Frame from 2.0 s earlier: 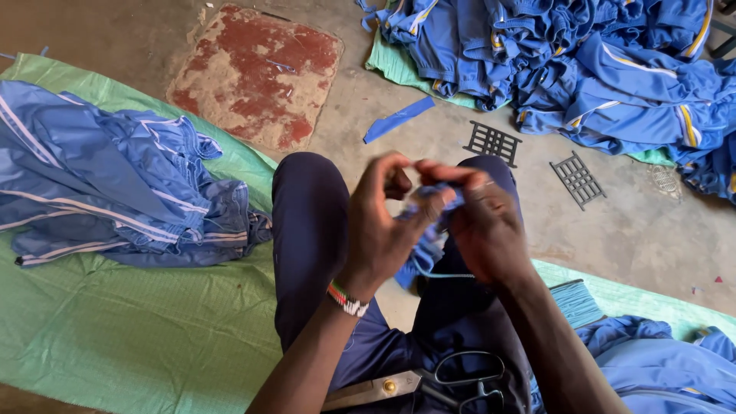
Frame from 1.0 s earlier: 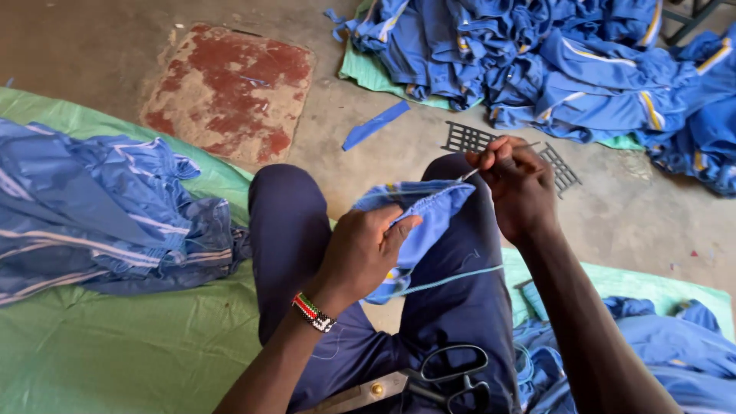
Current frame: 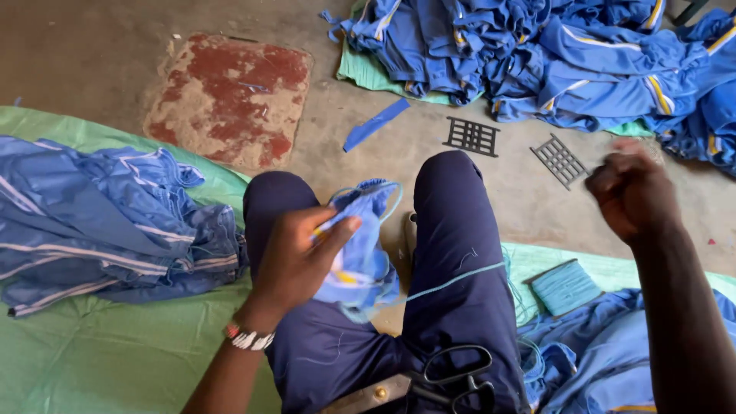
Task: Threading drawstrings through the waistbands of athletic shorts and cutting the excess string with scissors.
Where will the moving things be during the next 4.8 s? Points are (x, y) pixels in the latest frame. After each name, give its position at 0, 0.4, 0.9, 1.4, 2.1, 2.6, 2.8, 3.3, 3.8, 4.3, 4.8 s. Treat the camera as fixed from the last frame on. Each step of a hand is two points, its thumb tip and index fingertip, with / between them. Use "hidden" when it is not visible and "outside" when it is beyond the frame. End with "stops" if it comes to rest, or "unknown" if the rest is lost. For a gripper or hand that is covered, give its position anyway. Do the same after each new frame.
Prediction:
blue shorts with yellow and white stripes: (359, 253) (404, 217) (425, 225) (390, 225) (387, 226) (480, 220) (439, 217) (428, 206) stops
large black-handled scissors: (405, 388) (405, 388) (405, 388) (405, 388) (405, 388) (405, 388) (405, 388) (405, 388) (387, 387) (457, 350) (419, 313)
long metal threading needle: (516, 161) (513, 150) (509, 131) (443, 139) (546, 195) hidden hidden hidden (413, 380) (476, 318) (442, 311)
light blue drawstring cord: (454, 279) (476, 270) (425, 291) (427, 300) (451, 260) (469, 229) (456, 218) (437, 236) (373, 319) (340, 354) (298, 382)
left hand: (353, 214)/(316, 246) (453, 265)/(454, 209) (365, 209)/(370, 217) (353, 192)/(344, 204) (232, 202)/(196, 198) (386, 125)/(366, 176) (416, 138)/(438, 177) (455, 207)/(452, 228) (322, 275)/(326, 289) (277, 333)/(290, 337) (246, 346)/(263, 359)
right hand: (617, 170)/(616, 153) (434, 200)/(451, 189) (484, 199)/(515, 173) (400, 197)/(414, 181) (518, 266)/(540, 247) (602, 169)/(620, 173) (572, 222)/(574, 222) (449, 277)/(463, 269) (435, 408)/(448, 405) outside/(456, 332) (444, 325)/(464, 332)

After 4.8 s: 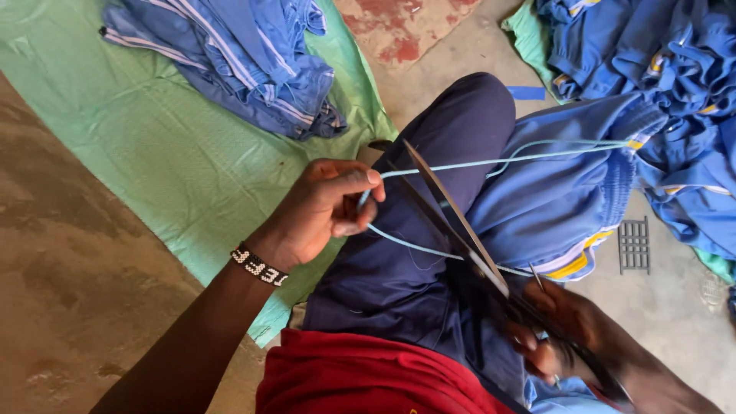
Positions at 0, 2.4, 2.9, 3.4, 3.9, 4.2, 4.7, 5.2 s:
blue shorts with yellow and white stripes: (558, 190) outside outside outside outside stops
large black-handled scissors: (489, 270) (415, 329) stops
long metal threading needle: (536, 278) hidden hidden hidden outside (712, 288) (606, 203) (565, 171)
light blue drawstring cord: (403, 241) hidden hidden (528, 288) outside (672, 276) (657, 200) (597, 170)
right hand: (533, 290)/(541, 309) outside outside outside outside (720, 293)/(669, 296) (672, 211)/(654, 195) (601, 178)/(601, 163)

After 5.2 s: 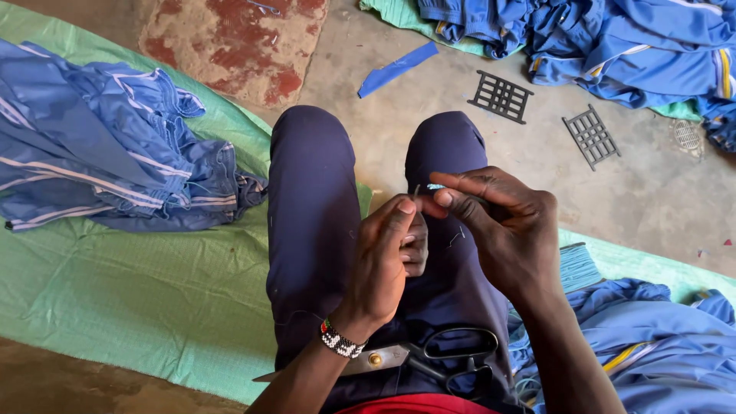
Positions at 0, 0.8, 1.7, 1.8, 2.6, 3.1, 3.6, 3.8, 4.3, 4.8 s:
long metal threading needle: (415, 195) (414, 252) (430, 210) (428, 211) (406, 204) (394, 200) (396, 193) (401, 196) (412, 200) (418, 201)
light blue drawstring cord: (435, 187) (452, 202) (437, 201) (433, 203) (430, 223) (428, 190) (443, 184) (460, 184) (489, 207) (483, 212)
left hand: (414, 201)/(437, 217) (430, 211)/(446, 215) (422, 222)/(441, 205) (414, 214)/(432, 206) (425, 235)/(426, 200) (407, 197)/(411, 195) (397, 192)/(411, 187) (409, 194)/(418, 191) (413, 203)/(425, 196) (417, 205)/(427, 200)
right hand: (440, 195)/(437, 177) (437, 199)/(434, 200) (438, 203)/(435, 207) (433, 204)/(431, 209) (432, 219)/(420, 225) (472, 183)/(474, 182) (533, 177)/(541, 165) (542, 173)/(546, 169) (586, 208)/(566, 209) (608, 225)/(571, 223)

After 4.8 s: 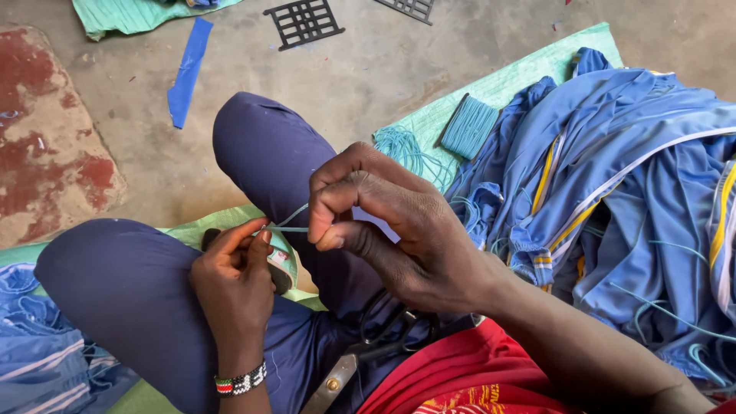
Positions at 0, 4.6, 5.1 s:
blue shorts with white stripes: hidden outside (193, 289)
long metal threading needle: (260, 231) (95, 96) (106, 158)
left hand: (262, 236)/(269, 222) outside (182, 323)/(169, 259)
right hand: (327, 225)/(313, 231) (131, 137)/(163, 141) (162, 219)/(222, 196)

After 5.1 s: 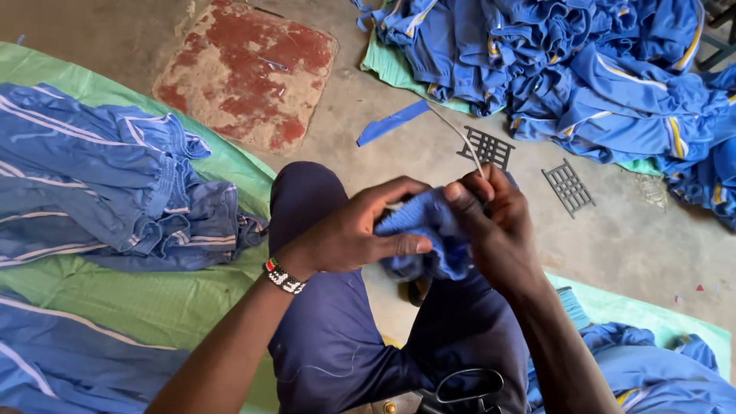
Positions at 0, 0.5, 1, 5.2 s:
blue shorts with white stripes: (428, 236) (461, 308) (441, 320) (438, 322)
long metal threading needle: (462, 140) (561, 153) (487, 268) (462, 278)
left hand: (430, 246)/(439, 209) (479, 320)/(522, 266) (434, 302)/(473, 268) (445, 298)/(465, 290)
right hand: (448, 187)/(488, 203) (524, 211)/(570, 231) (520, 265)/(566, 301) unknown

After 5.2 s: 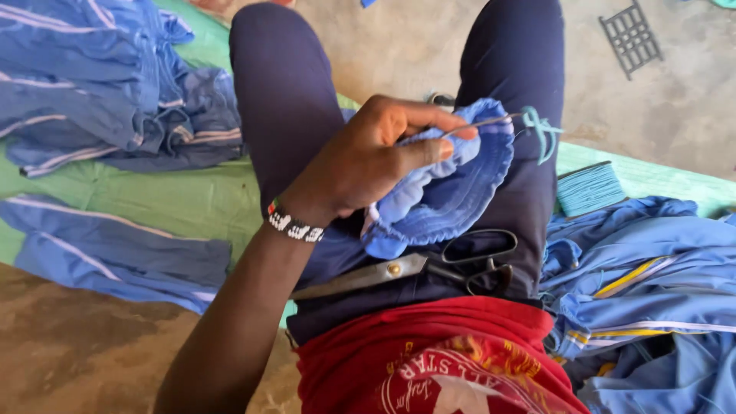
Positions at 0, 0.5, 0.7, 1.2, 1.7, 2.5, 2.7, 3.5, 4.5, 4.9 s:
blue shorts with white stripes: (446, 182) (450, 187) (449, 187) (438, 206) (429, 206) (439, 198) (430, 165) (445, 161) (451, 121) (458, 104)
long metal threading needle: (477, 124) (487, 130) (488, 128) (467, 148) hidden hidden hidden hidden hidden hidden
light blue drawstring cord: (538, 129) (552, 135) (552, 133) (527, 135) (513, 146) (513, 193) (513, 202) hidden hidden hidden
left hand: (455, 151)/(482, 140) (455, 152)/(482, 143) (455, 151)/(484, 141) (457, 169)/(484, 154) (440, 166)/(467, 134) (428, 160)/(426, 123) (363, 153)/(389, 131) (422, 130)/(421, 128) (424, 87)/(427, 86) (396, 77)/(425, 36)

